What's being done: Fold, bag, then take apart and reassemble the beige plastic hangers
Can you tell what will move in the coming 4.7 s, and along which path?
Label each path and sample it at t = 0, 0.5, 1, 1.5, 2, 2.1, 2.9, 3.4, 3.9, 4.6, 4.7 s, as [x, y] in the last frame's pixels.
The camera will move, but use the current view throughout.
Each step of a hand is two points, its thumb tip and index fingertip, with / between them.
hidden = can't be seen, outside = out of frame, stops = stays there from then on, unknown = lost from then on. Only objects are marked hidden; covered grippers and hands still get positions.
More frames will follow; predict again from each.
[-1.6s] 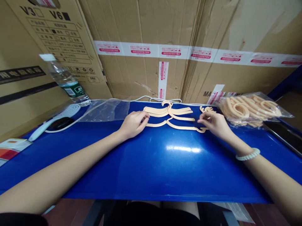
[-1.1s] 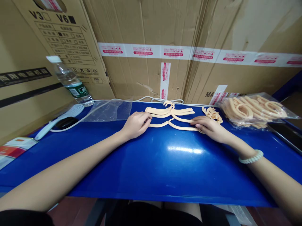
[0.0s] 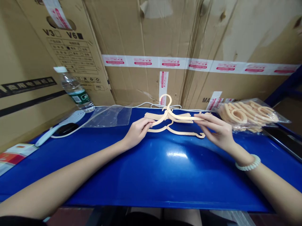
beige plastic hanger: [168, 113] [170, 116] [170, 116] [170, 115] [169, 116] [169, 116] [170, 119] [170, 119] [169, 115] [166, 132] [166, 131]
beige hanger extension piece: hidden hidden hidden [213, 116] [205, 109] [210, 111] [206, 117] [207, 115] [214, 110] [207, 136] [206, 136]
left hand: [151, 123]/[155, 124] [151, 125]/[157, 124] [151, 125]/[158, 124] [150, 124]/[157, 123] [149, 123]/[155, 123] [149, 123]/[155, 123] [150, 124]/[156, 124] [150, 125]/[156, 125] [153, 127]/[157, 124] [148, 132]/[148, 133] [148, 132]/[148, 135]
right hand: [200, 125]/[193, 124] [211, 121]/[205, 119] [204, 122]/[201, 121] [214, 109]/[214, 111] [201, 120]/[203, 118] [201, 120]/[202, 120] [196, 124]/[201, 125] [197, 122]/[201, 124] [204, 115]/[204, 113] [204, 138]/[205, 136] [203, 139]/[206, 137]

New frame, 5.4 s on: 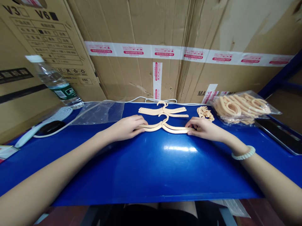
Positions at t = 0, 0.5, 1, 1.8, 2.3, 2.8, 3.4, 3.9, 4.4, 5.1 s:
left hand: [144, 128]/[148, 127] [145, 129]/[147, 126] [139, 122]/[145, 121] [136, 123]/[147, 123] [136, 124]/[148, 124] [136, 125]/[147, 124] [136, 124]/[147, 124] [136, 125]/[148, 125] stops
right hand: [186, 133]/[186, 130] [188, 131]/[187, 129] [187, 131]/[187, 129] [187, 129]/[186, 129] [187, 129]/[186, 129] [188, 125]/[187, 124] [191, 118]/[188, 116] [188, 122]/[183, 118] [190, 121]/[185, 120] [199, 111]/[194, 111]

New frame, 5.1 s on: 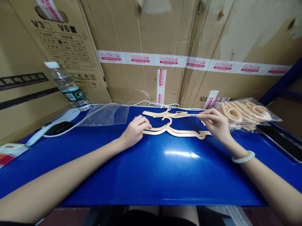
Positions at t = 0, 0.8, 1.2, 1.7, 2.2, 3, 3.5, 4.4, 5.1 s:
beige plastic hanger: [168, 114] [169, 113] [175, 106] [166, 111] [155, 106] [163, 115] [165, 118] [164, 118] [164, 116]
beige hanger extension piece: hidden hidden hidden hidden hidden hidden hidden [213, 112] [206, 104]
left hand: [140, 127]/[150, 130] [140, 127]/[150, 131] [140, 125]/[151, 130] [153, 125]/[155, 115] [147, 119]/[151, 115] [151, 126]/[155, 123] [153, 128]/[156, 126] [153, 128]/[156, 125] [152, 125]/[155, 124]
right hand: [201, 117]/[197, 116] [204, 114]/[202, 110] [204, 114]/[204, 110] [197, 121]/[196, 121] [188, 132]/[184, 130] [200, 125]/[194, 128] [210, 122]/[206, 120] [211, 113]/[209, 113] [199, 118]/[201, 113]

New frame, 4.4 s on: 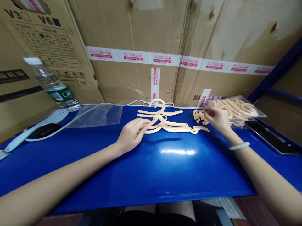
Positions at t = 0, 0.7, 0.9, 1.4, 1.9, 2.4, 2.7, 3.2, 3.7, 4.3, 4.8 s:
beige plastic hanger: [159, 117] [158, 115] [158, 115] [160, 120] [161, 122] [161, 124] [161, 123] [159, 113] [159, 115] [161, 130] [161, 129]
beige hanger extension piece: [206, 110] [199, 102] [201, 106] [196, 111] [192, 113] [193, 113] [195, 112] [200, 110] [204, 112] [198, 132] [198, 131]
left hand: [147, 127]/[150, 124] [146, 124]/[149, 122] [146, 124]/[149, 122] [146, 126]/[151, 124] [147, 127]/[151, 124] [147, 128]/[152, 125] [147, 128]/[153, 125] [148, 127]/[151, 122] [141, 123]/[142, 123] [142, 134]/[142, 134] [142, 130]/[141, 132]
right hand: [204, 111]/[202, 110] [193, 116]/[194, 111] [191, 117]/[194, 116] [188, 119]/[188, 122] [187, 121]/[188, 124] [186, 123]/[188, 125] [187, 121]/[190, 123] [188, 119]/[190, 119] [199, 113]/[197, 112] [196, 133]/[199, 131] [197, 131]/[198, 130]

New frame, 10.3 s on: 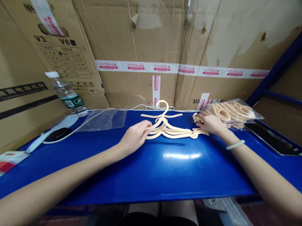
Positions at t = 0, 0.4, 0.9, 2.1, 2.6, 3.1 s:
beige plastic hanger: [163, 119] [162, 121] [162, 121] [161, 124] [161, 127] [162, 128]
beige hanger extension piece: hidden hidden [189, 113] [196, 118] [194, 119] [196, 118]
right hand: [199, 120]/[196, 118] [200, 120]/[197, 121] [198, 114]/[198, 111] [189, 124]/[191, 126] [188, 127]/[190, 127] [185, 126]/[190, 128]

